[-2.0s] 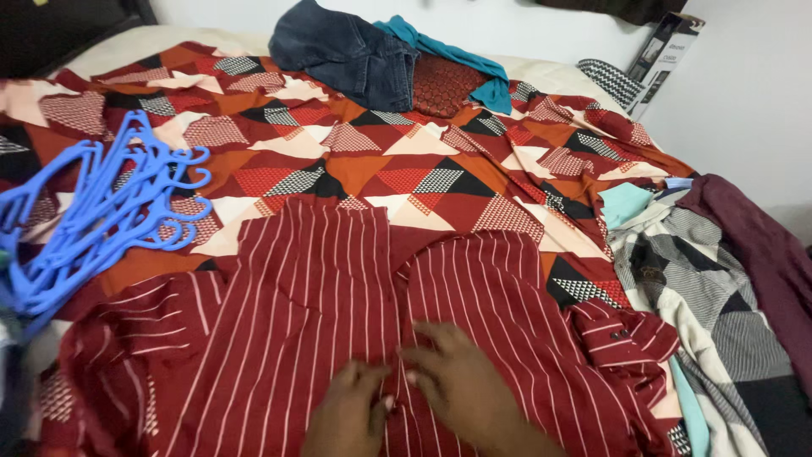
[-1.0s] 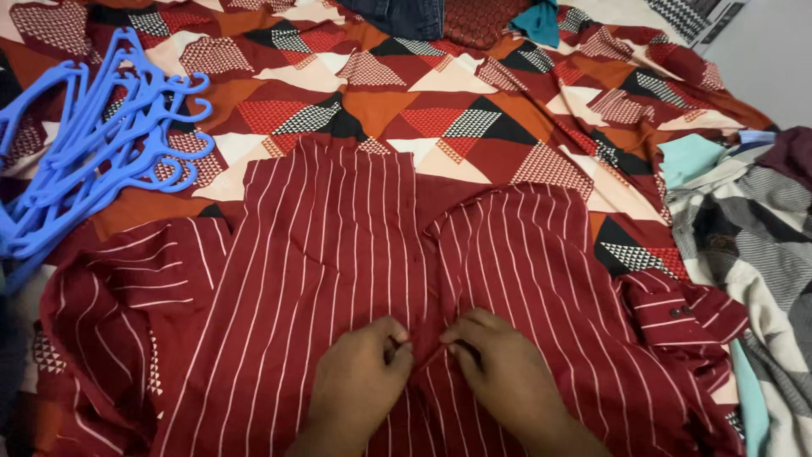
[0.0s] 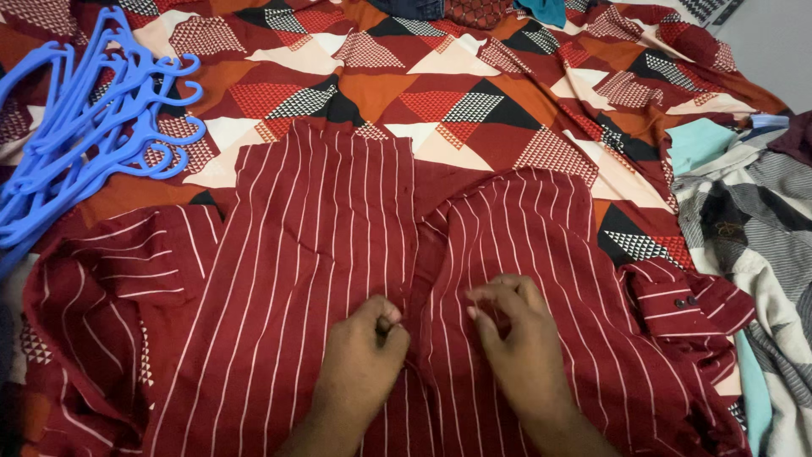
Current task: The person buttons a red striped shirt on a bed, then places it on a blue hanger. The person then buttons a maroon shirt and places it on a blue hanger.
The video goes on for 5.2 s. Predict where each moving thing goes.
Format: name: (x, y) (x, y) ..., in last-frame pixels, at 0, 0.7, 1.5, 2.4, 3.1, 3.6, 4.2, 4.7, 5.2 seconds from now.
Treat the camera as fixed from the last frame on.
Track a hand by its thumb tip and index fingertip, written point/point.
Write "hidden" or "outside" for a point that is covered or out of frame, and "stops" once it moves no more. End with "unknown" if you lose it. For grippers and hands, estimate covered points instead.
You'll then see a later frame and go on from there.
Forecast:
red striped shirt: (387, 305) (387, 307) (389, 309) (389, 313) (390, 317) (393, 321) stops
left hand: (396, 334)/(399, 326) (402, 332)/(400, 316) (402, 316)/(403, 321) (408, 317)/(408, 322) (415, 318)/(419, 317) (414, 320)/(418, 321) (417, 324)/(419, 321) (410, 321)/(419, 319) (419, 330)/(421, 329)
right hand: (470, 307)/(467, 289) (445, 328)/(454, 291) (445, 315)/(444, 306) (446, 319)/(440, 299) (426, 333)/(423, 318) (426, 332)/(424, 319) (432, 329)/(433, 317) (431, 333)/(434, 318) (423, 340)/(426, 320)

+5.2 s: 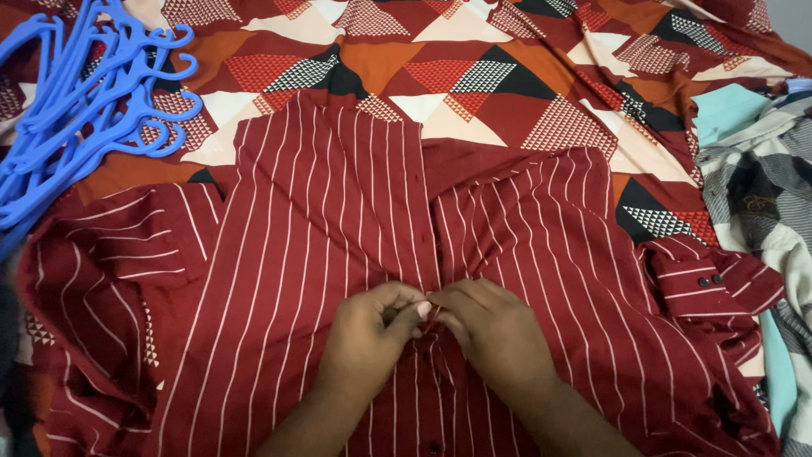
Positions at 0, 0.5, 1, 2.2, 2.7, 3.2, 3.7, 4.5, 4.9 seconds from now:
red striped shirt: (400, 298) (399, 298) (398, 298) (404, 302) (412, 338) (409, 329) (402, 325) stops
left hand: (427, 306)/(430, 304) (427, 307)/(431, 306) (419, 303)/(424, 306) (235, 254)/(222, 250) (197, 364)/(186, 343) (450, 343)/(409, 307) (404, 322)/(394, 318) (416, 303)/(415, 306) (418, 315)/(414, 316)
right hand: (431, 315)/(435, 295) (437, 316)/(437, 305) (438, 315)/(437, 304) (560, 259)/(568, 233) (612, 355)/(613, 327) (452, 315)/(443, 288) (436, 338)/(434, 308) (432, 328)/(427, 312) (435, 316)/(435, 305)

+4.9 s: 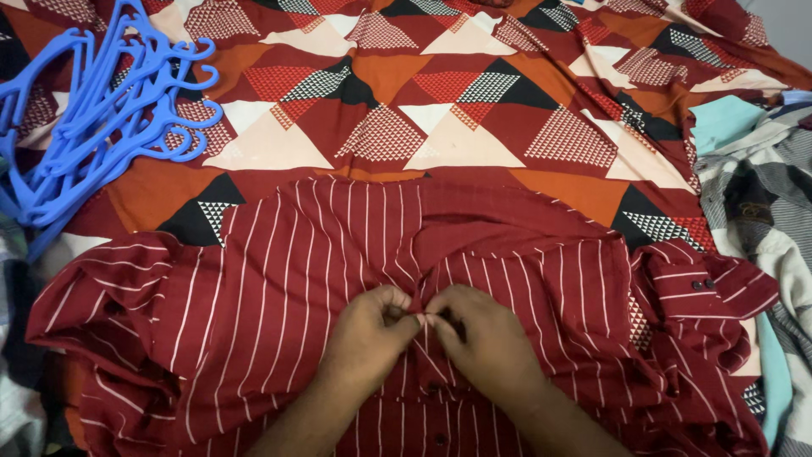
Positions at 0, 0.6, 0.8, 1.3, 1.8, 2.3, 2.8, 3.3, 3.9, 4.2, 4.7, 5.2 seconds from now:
left hand: (417, 321)/(414, 322) (416, 318)/(417, 316) (415, 313)/(417, 313) (413, 312)/(421, 310) (424, 324)/(423, 323) (421, 317)/(426, 319) (422, 318)/(428, 310) (426, 323)/(424, 321) (326, 261)/(303, 223) (268, 255)/(264, 219) (235, 272)/(237, 233) (406, 317)/(402, 266)
right hand: (434, 323)/(434, 312) (433, 322)/(434, 309) (427, 329)/(431, 314) (431, 321)/(436, 312) (429, 331)/(426, 294) (432, 327)/(432, 313) (438, 320)/(436, 309) (439, 316)/(433, 308) (540, 278)/(560, 238) (560, 269)/(554, 250) (587, 262)/(583, 260) (502, 281)/(504, 261)

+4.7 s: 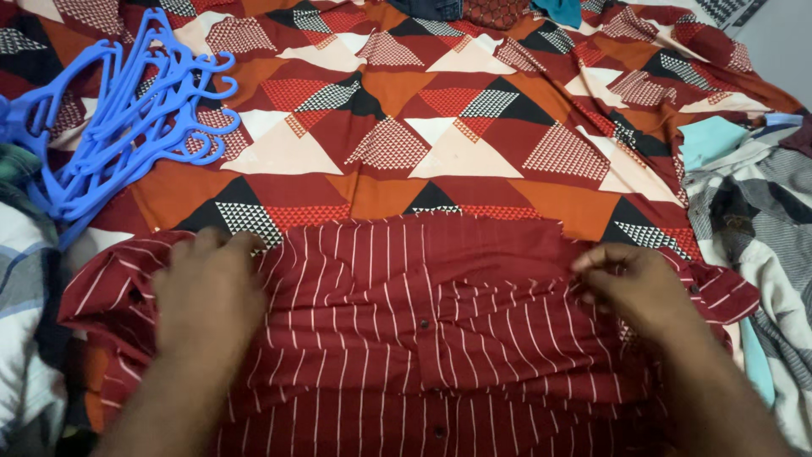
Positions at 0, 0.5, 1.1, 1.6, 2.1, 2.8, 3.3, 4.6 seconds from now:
left hand: (250, 279)/(253, 243) (410, 323)/(406, 275) (395, 283)/(384, 288) (412, 286)/(405, 273) (453, 388)/(420, 374) (420, 342)/(413, 326) (444, 355)/(403, 347) (412, 310)/(415, 311)
right hand: (581, 272)/(577, 271) (501, 290)/(502, 271) (505, 276)/(505, 272) (506, 271)/(506, 226) (515, 284)/(520, 241) (456, 329)/(453, 320) (445, 325)/(443, 317) (432, 330)/(430, 316)

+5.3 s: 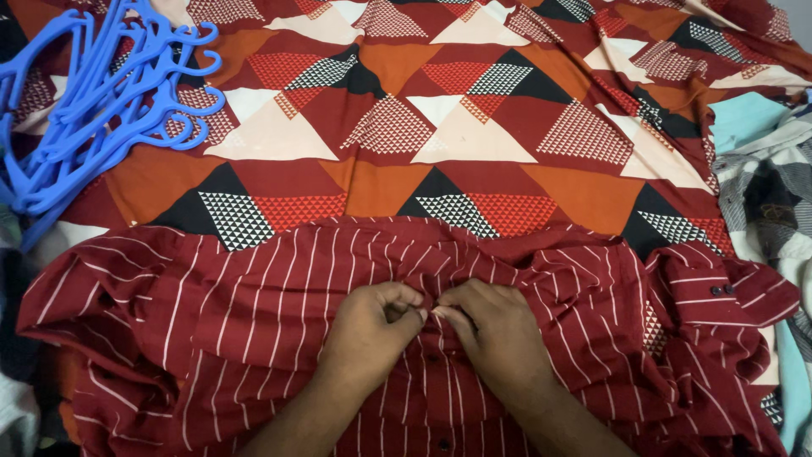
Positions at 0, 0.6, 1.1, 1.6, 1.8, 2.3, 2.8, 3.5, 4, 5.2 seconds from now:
red striped shirt: (406, 345) (406, 345) (405, 343) (405, 342) (404, 344) (404, 342) (407, 335) (407, 321) stops
left hand: (421, 315)/(422, 307) (424, 318)/(424, 307) (429, 323)/(428, 315) (417, 316)/(426, 318) (420, 317)/(427, 319) (420, 313)/(423, 319) (428, 322)/(431, 306) (433, 343)/(431, 335) (296, 231)/(288, 227) (399, 290)/(391, 246)
right hand: (437, 315)/(445, 305) (434, 317)/(444, 309) (437, 321)/(443, 315) (435, 325)/(443, 318) (434, 331)/(435, 304) (432, 329)/(439, 314) (440, 314)/(439, 307) (485, 286)/(501, 250) (517, 251)/(519, 228) (720, 264)/(718, 224)

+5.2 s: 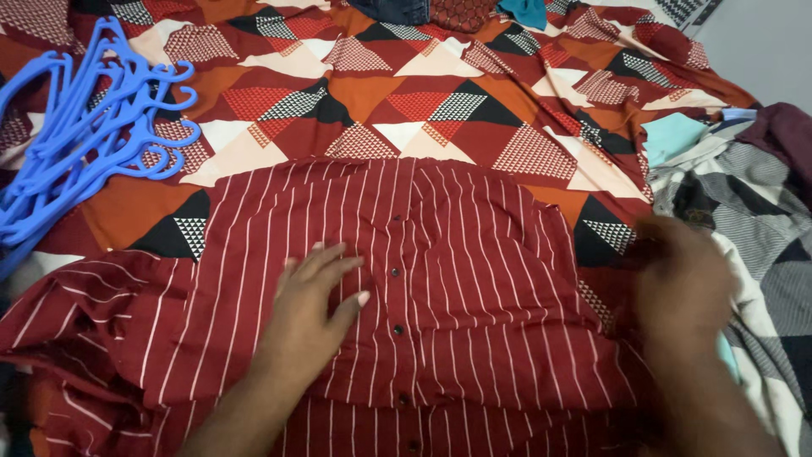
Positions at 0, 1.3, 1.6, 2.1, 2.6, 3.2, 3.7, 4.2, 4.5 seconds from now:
red striped shirt: (381, 324) (361, 333) stops
left hand: (368, 300)/(360, 260) (382, 334)/(396, 315) (407, 347)/(423, 306) (412, 341)/(409, 327) (421, 380)/(408, 336) (400, 366)/(415, 340) (392, 366)/(412, 342) (400, 364)/(417, 341) (401, 363)/(416, 343)
right hand: (637, 256)/(632, 223) (449, 316)/(453, 287) (437, 324)/(431, 302) (431, 346)/(440, 327) (426, 400)/(431, 346) (425, 391)/(437, 355) (447, 364)/(443, 353) (435, 335)/(428, 343) (435, 370)/(430, 361)

